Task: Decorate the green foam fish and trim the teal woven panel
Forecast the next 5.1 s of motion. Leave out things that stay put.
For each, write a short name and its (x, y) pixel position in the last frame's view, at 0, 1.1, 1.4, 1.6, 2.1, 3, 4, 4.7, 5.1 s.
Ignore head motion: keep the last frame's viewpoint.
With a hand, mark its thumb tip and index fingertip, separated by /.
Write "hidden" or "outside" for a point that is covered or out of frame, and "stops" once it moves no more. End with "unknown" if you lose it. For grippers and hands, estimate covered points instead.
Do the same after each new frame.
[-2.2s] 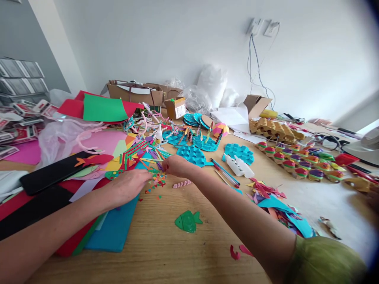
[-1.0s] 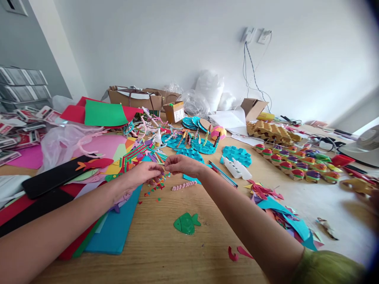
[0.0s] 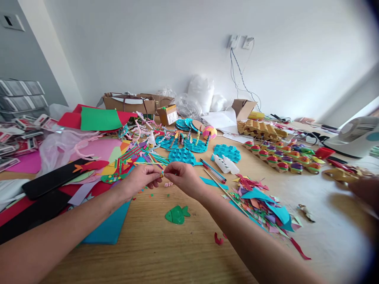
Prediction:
tiny yellow dot sticker: (163, 174) (168, 186) (171, 189) (173, 190) (173, 193) hidden hidden (175, 201) hidden
left hand: (164, 175)/(163, 181) (170, 188)/(168, 192) (173, 193)/(170, 195) (174, 195)/(172, 196) (173, 198)/(172, 200) (174, 206)/(172, 206) (176, 206)/(174, 206) (173, 204)/(172, 206) (167, 203)/(168, 204)
right hand: (164, 175)/(164, 178) (171, 188)/(170, 191) (173, 191)/(173, 193) (175, 193)/(174, 196) (177, 197)/(176, 200) (182, 202)/(184, 207) (181, 202)/(182, 206) (179, 203)/(180, 208) (180, 202)/(179, 207)

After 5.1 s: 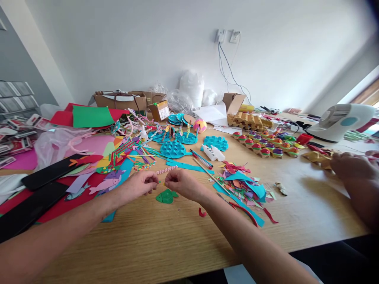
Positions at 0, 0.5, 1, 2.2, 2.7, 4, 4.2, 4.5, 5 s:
left hand: (157, 186)/(158, 187) (153, 198)/(160, 202) (154, 198)/(159, 203) (153, 198)/(160, 203) (153, 198)/(160, 203) (149, 181)/(150, 186) (144, 167)/(139, 172) (135, 160)/(137, 162) (134, 158)/(137, 158)
right hand: (168, 184)/(167, 188) (168, 191)/(164, 194) (167, 191)/(164, 194) (167, 192)/(163, 195) (167, 192)/(162, 195) (169, 192)/(162, 190) (169, 192)/(162, 191) (171, 190)/(165, 190) (175, 191)/(169, 195)

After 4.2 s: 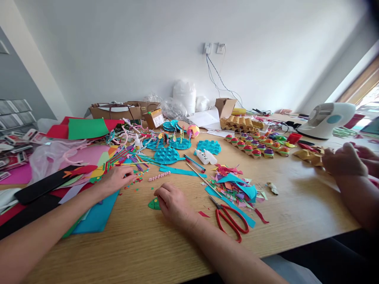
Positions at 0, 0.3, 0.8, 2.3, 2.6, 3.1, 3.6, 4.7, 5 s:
left hand: (135, 174)/(132, 180) (127, 168)/(130, 170) (127, 166)/(131, 166) (133, 176)/(134, 178) (132, 174)/(133, 176) (129, 169)/(135, 172) (129, 171)/(133, 172) (126, 172)/(130, 173) (128, 175)/(130, 176)
right hand: (159, 198)/(153, 197) (161, 195)/(155, 196) (163, 196)/(158, 200) (183, 214)/(176, 220) (183, 215)/(177, 224) (182, 218)/(176, 228) (183, 222)/(178, 231) stops

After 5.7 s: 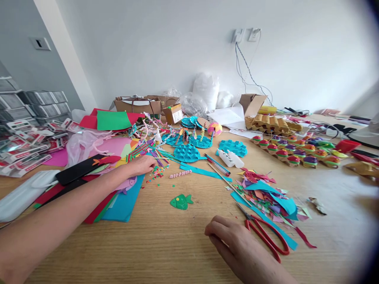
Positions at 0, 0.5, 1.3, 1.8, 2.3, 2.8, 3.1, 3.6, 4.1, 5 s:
tiny foam dot sticker: hidden hidden hidden hidden hidden hidden hidden hidden (154, 159) (170, 167)
left hand: (151, 167)/(152, 170) (150, 169)/(153, 170) (146, 167)/(151, 173) (153, 165)/(156, 169) (155, 167)/(164, 172) (157, 163)/(160, 167) (150, 165)/(155, 169) (152, 167)/(154, 169) (155, 162)/(152, 163) (169, 168)/(169, 170)
right hand: (212, 234)/(206, 243) (211, 235)/(206, 244) (211, 236)/(206, 246) (213, 242)/(211, 256) (214, 243)/(211, 257) (215, 243)/(211, 255) (214, 242)/(209, 254) (213, 243)/(211, 255) (214, 240)/(207, 250) (171, 169)/(169, 171)

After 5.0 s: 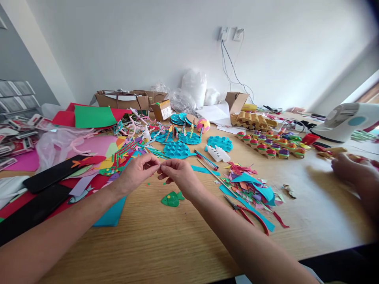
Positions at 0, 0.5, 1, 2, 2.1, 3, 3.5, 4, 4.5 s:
tiny foam dot sticker: (160, 166) (165, 164) (163, 167) (160, 164) (160, 164) (164, 173) (167, 180) hidden hidden
left hand: (159, 167)/(159, 169) (162, 166)/(168, 166) (161, 167)/(163, 169) (159, 164)/(161, 166) (159, 164)/(159, 166) (164, 173)/(163, 176) (166, 183)/(166, 187) (157, 203)/(166, 209) (155, 204)/(166, 209)
right hand: (161, 168)/(159, 170) (161, 169)/(161, 169) (161, 170)/(163, 171) (160, 166)/(160, 168) (159, 166)/(160, 168) (166, 174)/(167, 176) (170, 183)/(170, 187) (176, 200)/(171, 203) (173, 201)/(170, 204)

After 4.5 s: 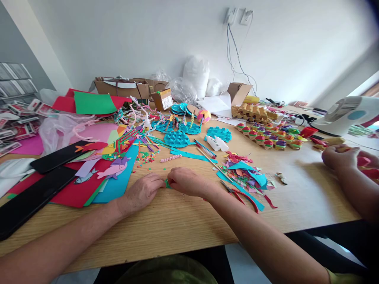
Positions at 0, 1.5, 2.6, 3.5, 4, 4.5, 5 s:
red-handled scissors: (240, 196) (240, 196) (240, 196) (245, 190) (248, 197) (240, 196) (242, 190)
small pointed red foam scrap: hidden hidden (218, 195) (219, 196) (228, 203) (225, 198) (226, 192)
left hand: (156, 186)/(166, 190) (155, 186)/(165, 190) (158, 175)/(163, 178) (214, 194)/(214, 195) (223, 201)/(224, 205) (222, 200)/(221, 200) (223, 192)/(219, 196)
right hand: (172, 183)/(170, 186) (173, 184)/(169, 186) (202, 232)/(200, 234) (247, 197)/(247, 193) (234, 198)/(237, 198) (223, 198)/(230, 196) (225, 188)/(233, 190)

